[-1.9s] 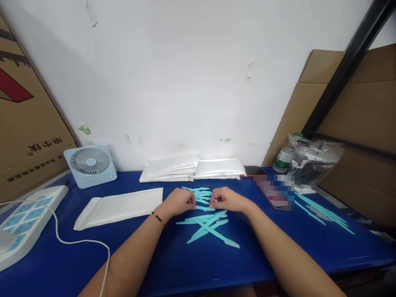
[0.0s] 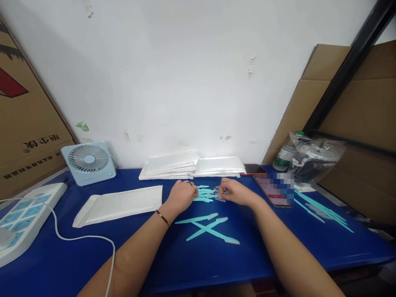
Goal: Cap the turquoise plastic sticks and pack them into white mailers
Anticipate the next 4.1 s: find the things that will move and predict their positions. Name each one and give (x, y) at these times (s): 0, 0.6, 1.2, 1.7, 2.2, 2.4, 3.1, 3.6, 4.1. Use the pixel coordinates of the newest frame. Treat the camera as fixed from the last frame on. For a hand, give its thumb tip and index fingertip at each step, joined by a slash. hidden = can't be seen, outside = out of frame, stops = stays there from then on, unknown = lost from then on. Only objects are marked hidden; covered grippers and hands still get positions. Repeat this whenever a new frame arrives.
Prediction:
turquoise plastic stick: (215, 233) (215, 233) (215, 233) (215, 233) (216, 229) (217, 217) (302, 205) hidden hidden
turquoise plastic stick: (197, 219) (202, 206) hidden hidden hidden hidden hidden hidden hidden
clear plastic cap: hidden hidden hidden (232, 207) (232, 207) (232, 207) (232, 207) (228, 206) (219, 189)
left hand: (197, 194)/(195, 197) (202, 209)/(199, 208) (204, 201)/(201, 201) (196, 192)/(197, 194) (213, 232)/(208, 227) (215, 217)/(211, 213) (195, 197)/(193, 196) (199, 193)/(198, 195) (198, 192)/(197, 193)
right hand: (221, 196)/(222, 196) (215, 207)/(215, 206) (223, 222)/(221, 216) (223, 195)/(224, 195) (227, 216)/(225, 212) (228, 220)/(229, 224) (296, 202)/(295, 200) (230, 204)/(231, 205) (216, 190)/(217, 191)

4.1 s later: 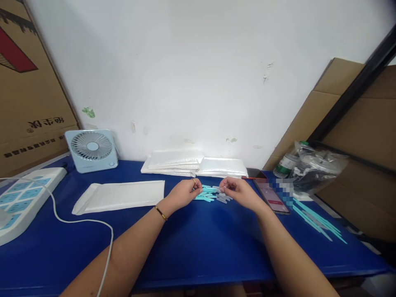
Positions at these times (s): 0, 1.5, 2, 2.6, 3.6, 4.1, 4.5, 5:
left hand: (202, 190)/(200, 192) (198, 189)/(198, 192) (202, 198)/(200, 201) (195, 196)/(194, 197) (200, 199)/(198, 201) (199, 194)/(203, 193) (202, 195)/(201, 196) (191, 191)/(192, 188)
right hand: (221, 190)/(221, 191) (223, 183)/(223, 189) (221, 187)/(223, 195) (223, 195)/(223, 196) (215, 202)/(217, 203) (230, 197)/(228, 197) (221, 196)/(222, 200) (227, 200)/(226, 202)

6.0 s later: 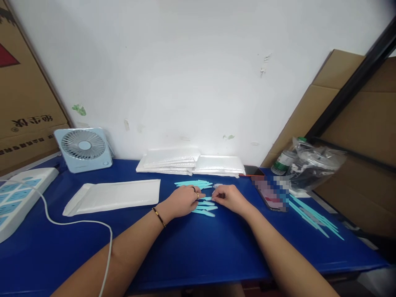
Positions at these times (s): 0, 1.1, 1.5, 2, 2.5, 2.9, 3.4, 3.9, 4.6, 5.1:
left hand: (198, 199)/(203, 198) (197, 206)/(197, 205) (195, 195)/(194, 194) (197, 195)/(196, 195) (198, 204)/(195, 203) (196, 199)/(195, 202) (201, 201)/(198, 201) (202, 198)/(201, 194) (202, 195)/(202, 187) (207, 200)/(204, 189)
right hand: (216, 196)/(215, 198) (219, 196)/(217, 195) (218, 195)/(214, 193) (209, 196)/(207, 191) (233, 192)/(231, 192) (225, 192)/(222, 193) (217, 199)/(215, 198) (221, 188)/(219, 188) stops

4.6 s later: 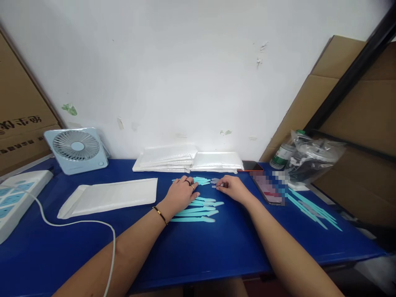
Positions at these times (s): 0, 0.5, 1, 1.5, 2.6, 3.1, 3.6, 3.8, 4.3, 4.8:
left hand: (199, 193)/(199, 184) (204, 197)/(201, 186) (196, 188)/(197, 181) (187, 180)/(187, 184) (187, 179)/(187, 183) (194, 188)/(194, 189) (193, 183)/(192, 187) (194, 182)/(194, 186) (195, 182)/(193, 185) (192, 184)/(193, 182)
right hand: (218, 188)/(217, 187) (219, 187)/(216, 188) (218, 188)/(216, 188) (221, 180)/(220, 182) (219, 181)/(217, 183) (232, 180)/(231, 180) (220, 187)/(220, 187) (217, 187)/(216, 187) (218, 187)/(216, 186) (226, 182)/(222, 181)

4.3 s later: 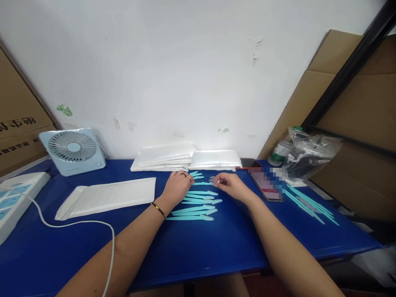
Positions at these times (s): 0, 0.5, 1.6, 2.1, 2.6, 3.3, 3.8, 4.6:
left hand: (193, 181)/(192, 184) (191, 183)/(191, 181) (193, 183)/(191, 185) (194, 183)/(191, 181) (183, 176)/(182, 179) (187, 177)/(187, 181) (191, 181)/(189, 181) (199, 205)/(195, 181)
right hand: (217, 185)/(215, 184) (225, 180)/(221, 179) (217, 183)/(217, 183) (215, 182)/(213, 181) (215, 177)/(214, 179) (217, 173)/(215, 172) (216, 176)/(214, 173) (212, 179)/(210, 178)

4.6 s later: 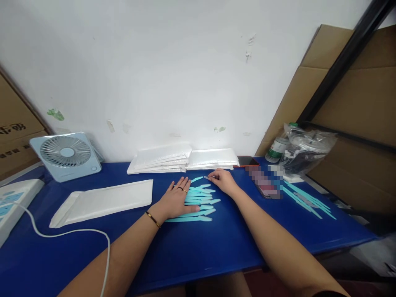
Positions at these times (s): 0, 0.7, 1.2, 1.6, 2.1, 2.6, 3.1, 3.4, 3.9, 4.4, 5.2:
white bubble mailer: (103, 201) (103, 201) (103, 201) (103, 201) (103, 201) (103, 201) (110, 198) (192, 232) outside outside outside
bunch of turquoise plastic sticks: (197, 202) (197, 202) (198, 216) (200, 243) (206, 272) outside (239, 235) (231, 237) outside (247, 277) hidden
right hand: (210, 179)/(207, 178) (205, 180)/(200, 180) (204, 227)/(198, 199) (207, 231)/(203, 222) (192, 204)/(181, 200) (210, 227)/(210, 235) (218, 206)/(216, 202) (213, 205)/(213, 205) (200, 251)/(207, 241) (225, 187)/(221, 206) (215, 260)/(192, 227)

